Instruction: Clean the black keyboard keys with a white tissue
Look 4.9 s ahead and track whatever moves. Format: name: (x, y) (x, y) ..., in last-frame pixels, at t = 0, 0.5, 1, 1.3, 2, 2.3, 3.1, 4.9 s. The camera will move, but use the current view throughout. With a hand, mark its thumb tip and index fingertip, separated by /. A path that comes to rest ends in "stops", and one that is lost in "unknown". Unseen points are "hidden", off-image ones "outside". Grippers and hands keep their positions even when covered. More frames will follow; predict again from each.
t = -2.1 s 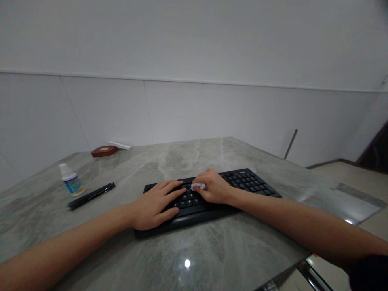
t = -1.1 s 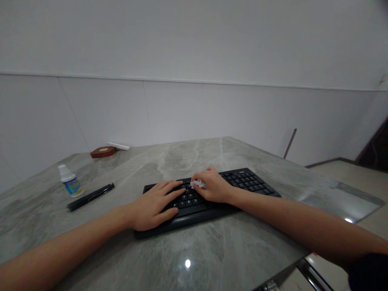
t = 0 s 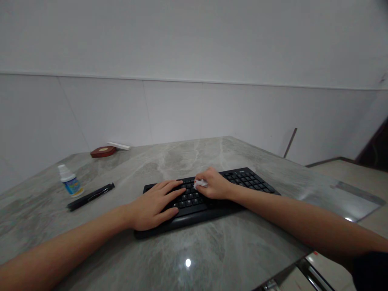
white tissue: (200, 184) (200, 184) (201, 186) (200, 188) (196, 188) (196, 184) (201, 172) (227, 168)
right hand: (197, 187)/(196, 188) (197, 187)/(197, 189) (200, 190)/(198, 193) (198, 192)/(195, 193) (192, 191)/(189, 191) (192, 186)/(190, 188) (195, 175)/(197, 180) (223, 167)/(226, 170)

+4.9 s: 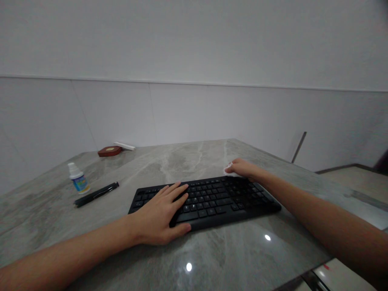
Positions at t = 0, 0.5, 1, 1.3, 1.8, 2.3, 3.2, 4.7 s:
black keyboard: (203, 203) (194, 207) (190, 210) stops
white tissue: (231, 171) (224, 174) (219, 171) (186, 179) (187, 196) (188, 196) (185, 199) (177, 181)
left hand: (188, 230)/(191, 196) (182, 199)/(175, 187) (181, 199)/(173, 189) (176, 193)/(174, 189) (173, 191)/(175, 191) (173, 192)/(175, 191) (173, 192)/(176, 192) (173, 188)/(173, 190)
right hand: (226, 170)/(230, 173) (221, 175)/(225, 178) (217, 170)/(216, 171) (183, 183)/(180, 181) (183, 199)/(183, 199) (183, 199)/(182, 200) (180, 202)/(180, 204) (187, 183)/(176, 171)

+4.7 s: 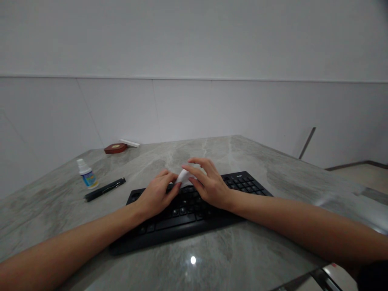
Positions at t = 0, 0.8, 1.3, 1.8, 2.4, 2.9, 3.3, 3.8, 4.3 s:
white tissue: (182, 176) (189, 185) (187, 185) (188, 182) (195, 187) (194, 191) stops
left hand: (179, 183)/(178, 185) (178, 188)/(188, 183) (184, 188)/(181, 190) (181, 185)/(178, 193) stops
right hand: (193, 179)/(182, 167) (186, 191)/(179, 184) (190, 187)/(187, 188) (186, 186)/(181, 181) (191, 190)/(188, 190) (190, 195)/(187, 196) (188, 194)/(184, 191) (189, 196)/(185, 197) (188, 195)/(185, 195)

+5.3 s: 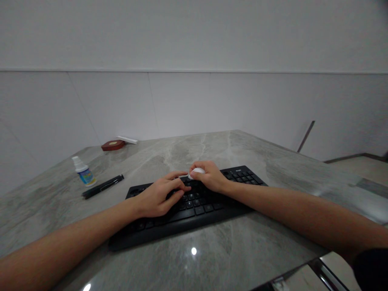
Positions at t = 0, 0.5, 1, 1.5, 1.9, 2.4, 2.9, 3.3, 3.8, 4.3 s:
white tissue: (197, 171) (198, 171) (197, 172) (196, 186) (193, 188) (194, 186) (197, 178) (198, 176) (197, 180) (194, 185)
left hand: (182, 192)/(188, 194) (180, 197)/(192, 191) (174, 190)/(185, 192) (171, 187)/(167, 193) (171, 188)/(167, 193) (171, 188)/(167, 194) (178, 192)/(166, 202) (179, 201)/(166, 211) (179, 190)/(166, 200) (179, 191)/(167, 200)
right hand: (191, 174)/(191, 177) (192, 174)/(191, 177) (191, 174)/(191, 177) (192, 191)/(188, 193) (190, 193)/(186, 195) (190, 192)/(187, 195) (192, 183)/(190, 186) (192, 181)/(192, 184) (192, 186)/(190, 187) (191, 188)/(189, 189)

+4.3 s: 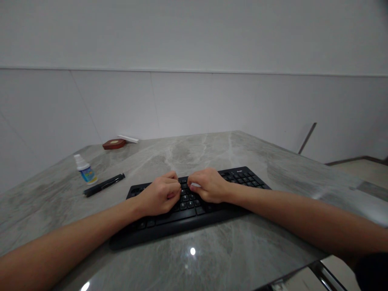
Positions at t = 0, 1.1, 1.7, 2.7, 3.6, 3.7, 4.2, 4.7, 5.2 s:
white tissue: (195, 185) (197, 182) (197, 182) (200, 178) (196, 182) (196, 182) (197, 183) (201, 177) (199, 181)
left hand: (180, 191)/(168, 199) (180, 190)/(168, 200) (180, 190)/(178, 194) (182, 193)/(191, 190) (183, 193)/(192, 191) (183, 193)/(193, 192) (183, 195)/(191, 199) stops
right hand: (192, 188)/(189, 188) (193, 186)/(192, 184) (192, 186)/(191, 184) (196, 182)/(196, 182) (194, 186)/(191, 185) (194, 185)/(190, 184) (194, 187)/(190, 187) (196, 181)/(197, 181) (195, 184)/(194, 185)

